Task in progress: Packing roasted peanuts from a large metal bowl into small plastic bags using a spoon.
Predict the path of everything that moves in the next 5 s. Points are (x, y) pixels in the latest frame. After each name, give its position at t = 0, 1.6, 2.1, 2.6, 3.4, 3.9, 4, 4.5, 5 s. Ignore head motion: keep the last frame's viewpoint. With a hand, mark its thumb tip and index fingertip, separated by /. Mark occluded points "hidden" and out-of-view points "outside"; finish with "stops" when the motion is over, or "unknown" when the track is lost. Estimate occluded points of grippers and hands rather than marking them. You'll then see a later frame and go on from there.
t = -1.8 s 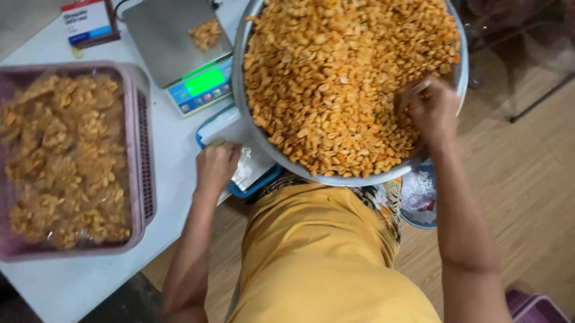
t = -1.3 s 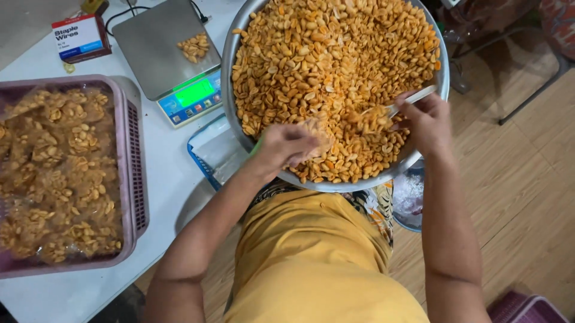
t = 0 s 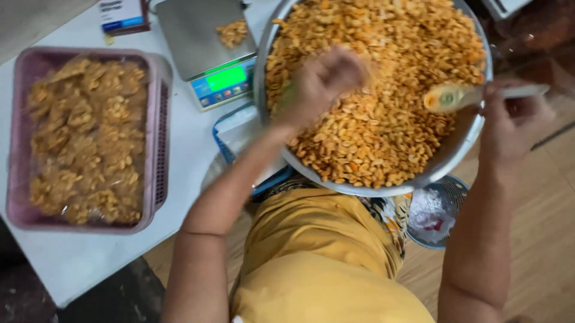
white plastic spoon: (472, 95) (471, 103) (452, 114) (439, 121) (431, 116) (461, 90) (465, 83) (458, 84) (456, 107)
small clear plastic bag: (232, 33) (389, 134) (394, 129) (81, 138) hidden hidden hidden hidden hidden
small clear plastic bag: (364, 72) (195, 41) stops
small clear plastic bag: hidden hidden hidden hidden (256, 137) (382, 113) (387, 106) (415, 103) (347, 58)
left hand: (356, 71)/(359, 75) (390, 155)/(399, 114) (396, 149)/(402, 120) (113, 128)/(99, 127) (257, 135)/(263, 124) (376, 119)/(377, 118) (385, 116)/(380, 118) (406, 122)/(409, 90) (333, 58)/(338, 54)

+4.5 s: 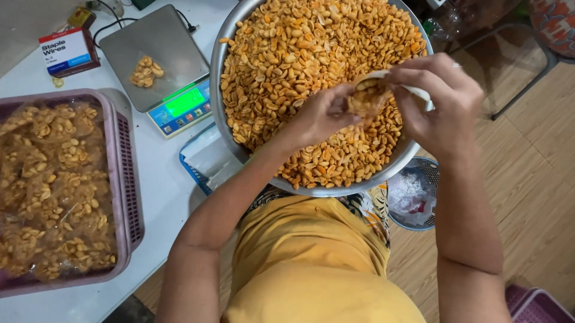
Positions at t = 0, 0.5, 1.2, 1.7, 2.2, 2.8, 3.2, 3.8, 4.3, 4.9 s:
white plastic spoon: (394, 81) (401, 100) (374, 119) (382, 119) (382, 118) (421, 94) (382, 119) (395, 94) (424, 84) (386, 113)
small clear plastic bag: (146, 72) (146, 72) (147, 82) (306, 143) (76, 185) hidden hidden hidden hidden hidden
small clear plastic bag: (367, 100) (290, 70) (183, 56) stops
small clear plastic bag: hidden hidden hidden hidden hidden hidden (225, 166) (355, 120) (369, 117) (146, 53)
left hand: (359, 122)/(357, 90) (272, 74)/(279, 69) (130, 77)/(135, 76) (302, 126)/(311, 128) (109, 212)/(98, 204) (234, 168)/(220, 157) (219, 157)/(227, 148) (348, 127)/(346, 128) (368, 132)/(372, 111) (163, 47)/(163, 49)
right hand: (401, 78)/(394, 77) (412, 89)/(407, 91) (381, 112)/(380, 109) (393, 112)/(393, 113) (397, 114)/(393, 113) (424, 96)/(419, 91) (372, 119)/(374, 119) (403, 84)/(401, 83) (435, 77)/(432, 78) (398, 105)/(394, 105)

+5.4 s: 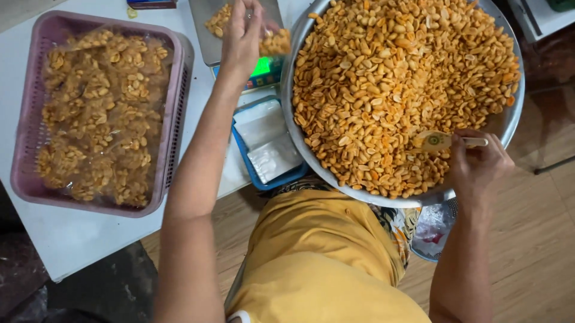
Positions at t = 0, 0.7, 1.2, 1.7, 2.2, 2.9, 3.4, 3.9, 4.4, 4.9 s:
white plastic spoon: (447, 141) (458, 145) (455, 144) (490, 106) (455, 134) (479, 111) (504, 112) (451, 134) (444, 137) (463, 130)
small clear plastic bag: (274, 41) (415, 163) (141, 58) hidden hidden hidden hidden hidden hidden hidden
small clear plastic bag: (219, 22) (219, 22) (219, 22) (219, 22) (219, 22) (219, 22) (219, 22) (219, 22) (227, 23) (400, 123)
small clear plastic bag: hidden hidden hidden hidden (262, 125) (418, 128) (425, 122) (335, 62) (259, 12) (259, 12)
left hand: (262, 13)/(266, 14) (423, 139)/(427, 146) (148, 69)/(136, 48) (274, 147)/(264, 135) (267, 121)/(266, 123) (422, 140)/(417, 126) (431, 132)/(439, 116) unknown
right hand: (458, 136)/(458, 134) (461, 141)/(459, 137) (468, 139)/(469, 135) (504, 101)/(498, 106) (448, 131)/(448, 127) (479, 103)/(475, 105) (523, 108)/(515, 106) (465, 131)/(465, 125) (453, 129)/(452, 127) (477, 122)/(478, 120)

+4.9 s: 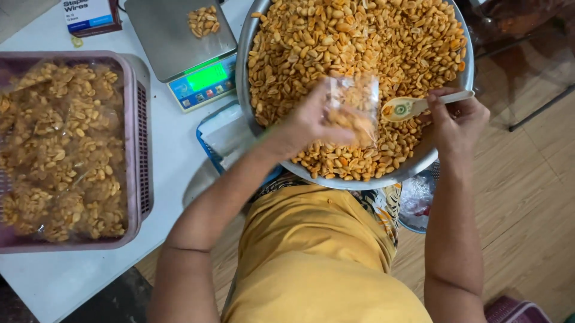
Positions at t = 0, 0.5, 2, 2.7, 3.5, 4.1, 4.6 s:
white plastic spoon: (420, 105) (410, 109) (441, 110) (421, 101) (426, 103) (462, 72) (480, 69)
small clear plastic bag: hidden hidden hidden (241, 161) (332, 135) (407, 98) (405, 105)
left hand: (344, 121)/(350, 83) (346, 140)/(351, 104) (126, 67)/(123, 57) (242, 150)/(237, 149) (330, 131)/(331, 133) (403, 118)/(408, 97) (406, 115)/(407, 95)
right hand: (430, 95)/(431, 93) (420, 103)/(419, 100) (460, 103)/(458, 99) (414, 102)/(421, 105) (432, 99)/(431, 95) (474, 59)/(472, 59) (500, 55)/(502, 55)

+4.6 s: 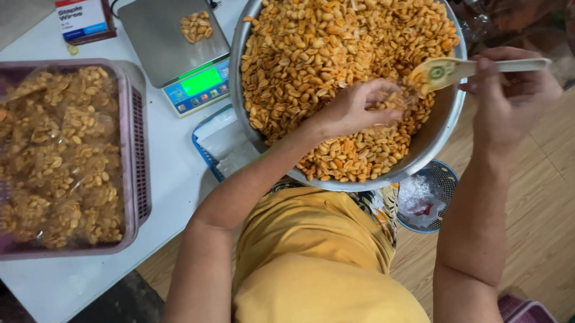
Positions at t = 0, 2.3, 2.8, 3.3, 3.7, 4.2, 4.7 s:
white plastic spoon: (467, 69) hidden (416, 106) (408, 97) (405, 109) (423, 83) (455, 74)
small clear plastic bag: (196, 26) (369, 139) (86, 92) hidden hidden hidden hidden
small clear plastic bag: (395, 106) (156, 41) stops
small clear plastic bag: hidden hidden hidden (231, 162) (284, 131) (381, 102) (381, 111)
left hand: (396, 116)/(397, 96) (351, 140)/(355, 122) (95, 104)/(55, 91) (227, 146)/(229, 147) (281, 131)/(286, 125) (375, 117)/(375, 107) (386, 130)/(391, 101)

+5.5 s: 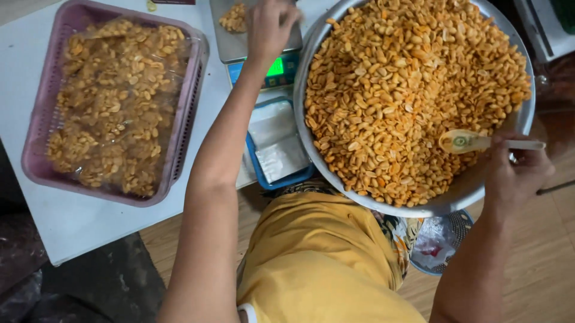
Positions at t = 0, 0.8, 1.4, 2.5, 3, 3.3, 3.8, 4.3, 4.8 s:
white plastic spoon: (483, 142) (484, 131) (482, 150) (477, 150) (523, 131) (533, 128) (549, 126) (456, 149) (460, 153)
small clear plastic bag: (234, 18) (388, 146) (83, 136) hidden hidden hidden hidden hidden hidden
small clear plastic bag: hidden (282, 14) (282, 14) (282, 14) (282, 14) (282, 14) (282, 14) (282, 14) (153, 62)
small clear plastic bag: hidden hidden hidden (364, 138) (457, 141) (462, 136) (446, 157) (236, 19) (229, 27)
right hand: (501, 137)/(498, 135) (503, 124)/(504, 126) (495, 147)/(499, 148) (473, 144)/(474, 143) (532, 122)/(534, 121) (543, 123)/(540, 121) (571, 121)/(574, 122) (468, 142)/(470, 140) (470, 143)/(472, 143)

